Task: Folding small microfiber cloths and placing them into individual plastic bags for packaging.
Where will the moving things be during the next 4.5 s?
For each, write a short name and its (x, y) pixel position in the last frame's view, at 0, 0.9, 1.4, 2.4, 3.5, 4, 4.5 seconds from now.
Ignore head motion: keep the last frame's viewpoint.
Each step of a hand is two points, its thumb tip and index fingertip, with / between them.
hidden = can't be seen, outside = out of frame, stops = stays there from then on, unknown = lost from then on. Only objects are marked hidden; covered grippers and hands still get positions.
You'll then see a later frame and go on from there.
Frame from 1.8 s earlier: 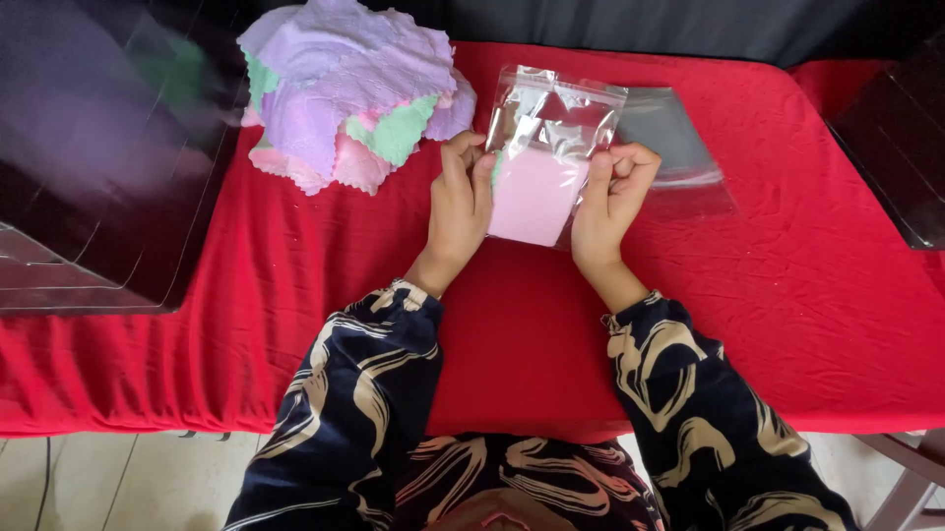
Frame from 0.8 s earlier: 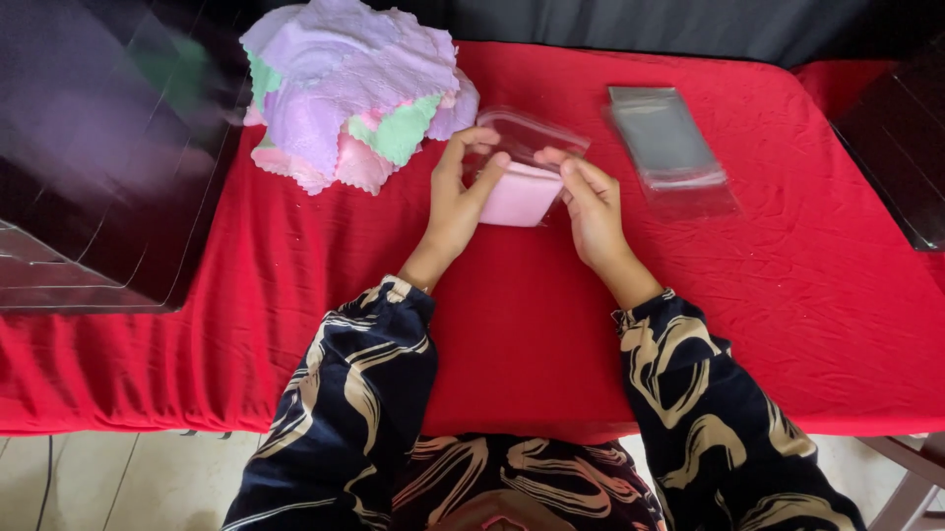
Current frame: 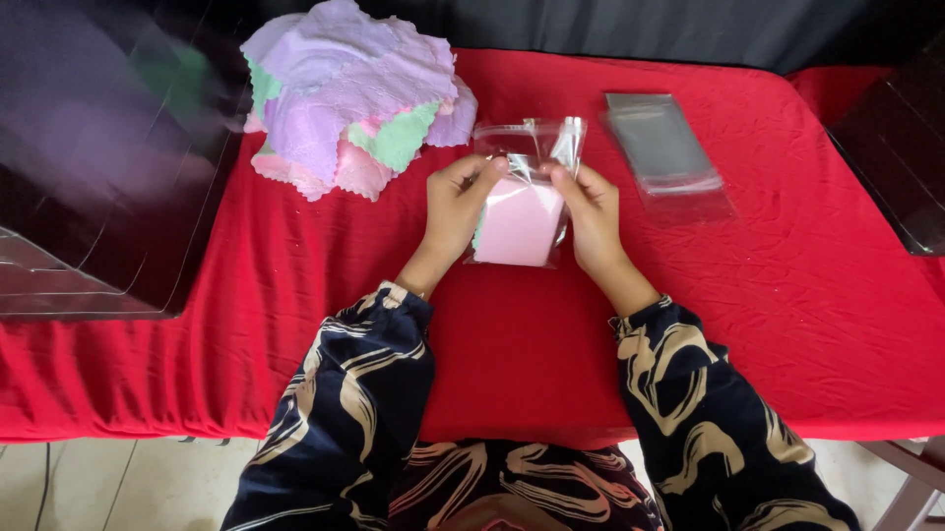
green and lavender two-sided microfiber cloth: hidden hidden hidden (347, 58) outside (519, 209) (516, 233)
left hand: (507, 161)/(510, 169) (338, 17)/outside outside (337, 64)/(331, 75) outside (437, 212)/(422, 164) (425, 284)/(414, 211)
right hand: (558, 167)/(549, 161) (609, 158)/(569, 158) (601, 167)/(561, 166) (604, 169)/(563, 168) (593, 156)/(566, 146) (597, 170)/(632, 143) (577, 252)/(590, 186)

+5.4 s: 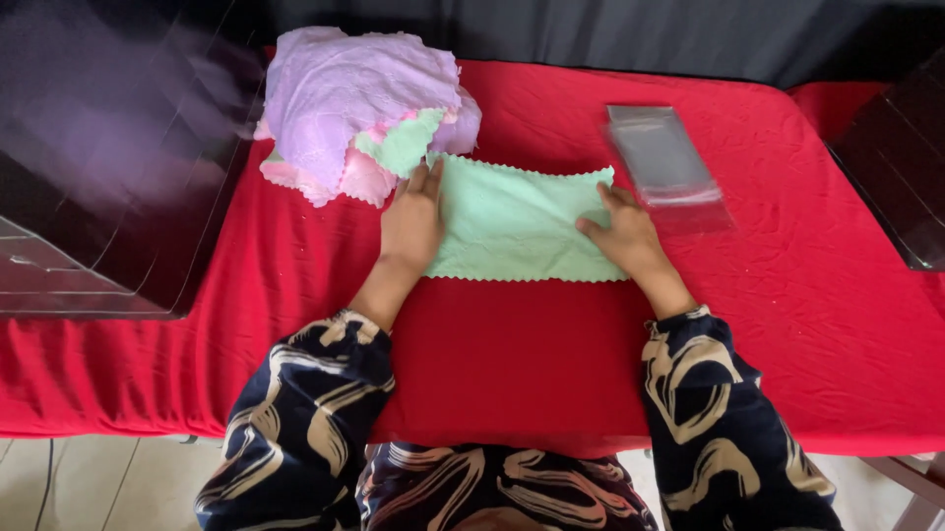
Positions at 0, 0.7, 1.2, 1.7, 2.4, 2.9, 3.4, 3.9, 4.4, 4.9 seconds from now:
left hand: (434, 203)/(439, 161) (446, 207)/(430, 171) (502, 231)/(497, 204) (440, 210)/(442, 185) (432, 212)/(447, 188) (472, 217)/(454, 190) (433, 215)/(429, 188) (414, 221)/(425, 191) (409, 221)/(426, 192) (428, 219)/(435, 195)
right hand: (582, 222)/(600, 187) (569, 230)/(619, 185) (525, 232)/(540, 204) (596, 218)/(602, 196) (604, 206)/(586, 191) (585, 213)/(584, 188) (555, 205)/(580, 183) (439, 213)/(448, 189) (567, 207)/(588, 187) (438, 224)/(445, 193)

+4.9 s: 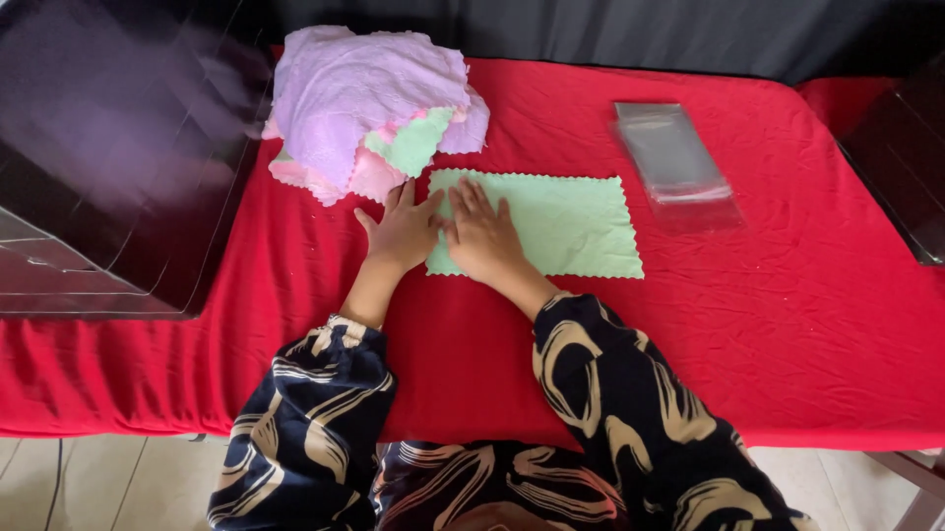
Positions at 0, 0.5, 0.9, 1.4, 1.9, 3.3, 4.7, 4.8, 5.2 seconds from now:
green and lavender two-sided microfiber cloth: (533, 224) (533, 224) (533, 224) (533, 224) (533, 224) (533, 224) (526, 223) (528, 225) (532, 184)
left hand: (435, 217)/(442, 193) (432, 215)/(441, 192) (431, 217)/(438, 195) (513, 222)/(511, 189) (483, 215)/(481, 190) (486, 204)/(477, 179) (437, 190)/(421, 183) (438, 193)/(424, 185) (428, 143)/(430, 143)
right hand: (445, 222)/(452, 191) (547, 208)/(564, 184) (581, 206)/(602, 186) (539, 205)/(549, 177) (573, 204)/(588, 184) (578, 203)/(593, 184) (609, 199)/(625, 171) (605, 203)/(621, 177) (649, 157)/(649, 153)

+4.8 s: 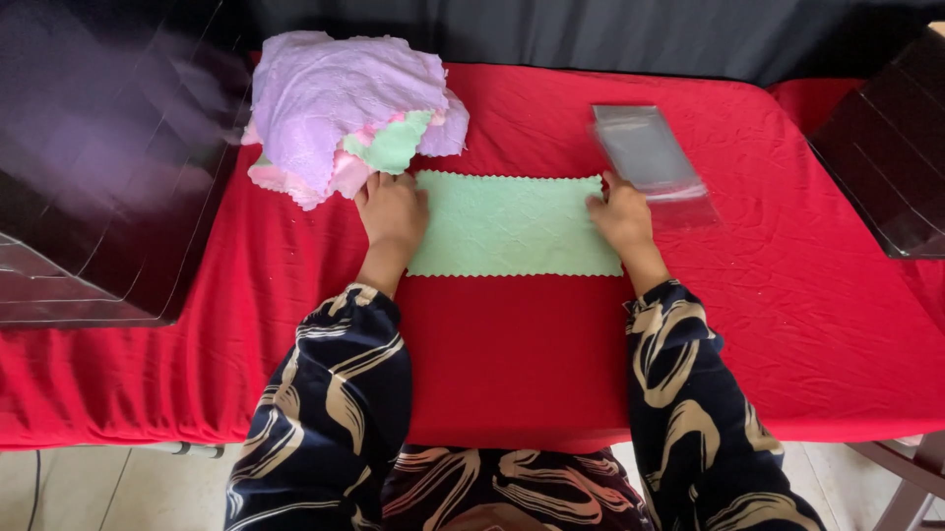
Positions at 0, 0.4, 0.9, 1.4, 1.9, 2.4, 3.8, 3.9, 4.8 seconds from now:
green and lavender two-sided microfiber cloth: (511, 224) (512, 183) (511, 215) (512, 225) stops
left hand: (422, 194)/(408, 187) (408, 144)/(410, 144) (425, 244)/(422, 233) (396, 236)/(420, 241) (482, 217)/(471, 190) (484, 213)/(468, 189) (473, 215)/(472, 188) (454, 207)/(450, 179) (434, 216)/(411, 209)
right hand: (587, 202)/(603, 175) (628, 156)/(627, 151) (613, 240)/(608, 226) (628, 234)/(616, 235) (502, 219)/(506, 192) (553, 197)/(577, 171) (542, 205)/(553, 182) (560, 200)/(574, 179) (562, 199)/(579, 170)

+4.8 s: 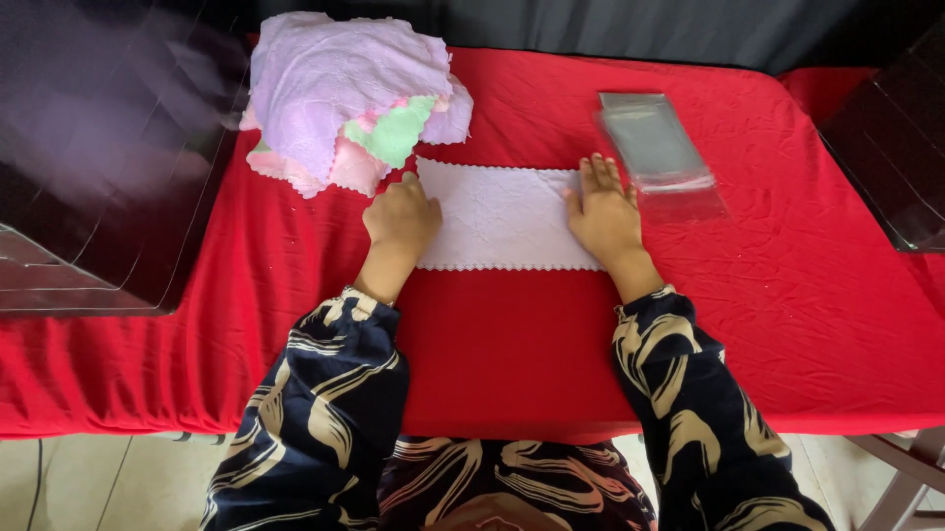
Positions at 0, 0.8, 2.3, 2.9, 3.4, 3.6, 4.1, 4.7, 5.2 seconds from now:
green and lavender two-sided microfiber cloth: (509, 217) (544, 219) (538, 214) stops
left hand: (435, 208)/(413, 200) (511, 231)/(508, 205) (523, 251)/(526, 256) (504, 212)/(496, 184) (520, 215)/(493, 180) (515, 206)/(495, 178) (516, 206)/(499, 179) (533, 234)/(508, 188) (542, 255)/(511, 193)
right hand: (566, 192)/(584, 162) (520, 190)/(510, 173) (522, 199)/(520, 170) (531, 216)/(550, 222) (527, 219)/(542, 225) (534, 222)/(541, 224) (538, 222)/(542, 226) (525, 193)/(536, 180) (531, 178)/(532, 176)

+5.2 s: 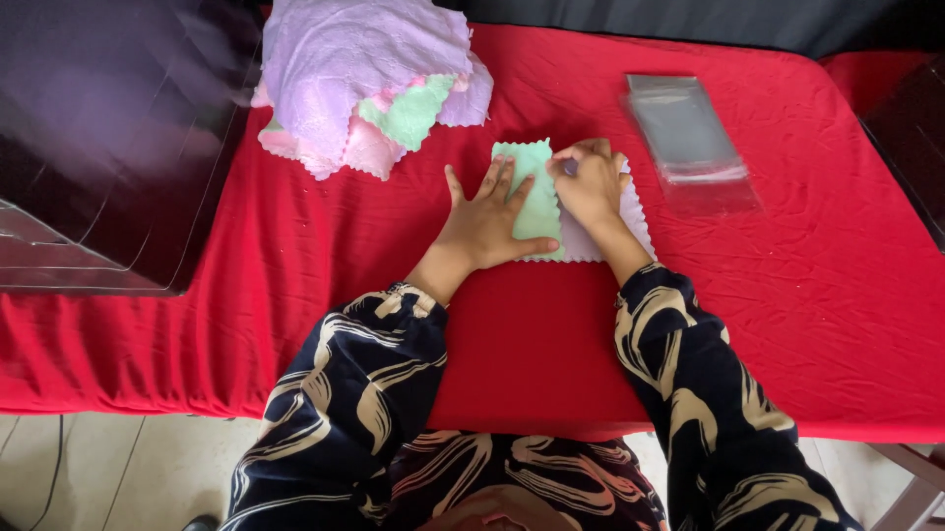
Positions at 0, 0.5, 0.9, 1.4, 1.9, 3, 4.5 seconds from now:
green and lavender two-sided microfiber cloth: (558, 204) (561, 204) (560, 206) (565, 205) (565, 205) (565, 205) (540, 197)
left hand: (561, 245)/(530, 180) (544, 197)/(524, 165) (539, 199)/(513, 161) (541, 244)/(515, 207) (518, 180)/(514, 154) (534, 192)/(516, 161) (544, 169)/(544, 176)
right hand: (552, 164)/(553, 161) (554, 168)/(556, 167) (552, 170)/(558, 167) (549, 169)/(562, 161) (521, 249)/(540, 193) (526, 248)/(544, 192) (524, 232)/(534, 225)

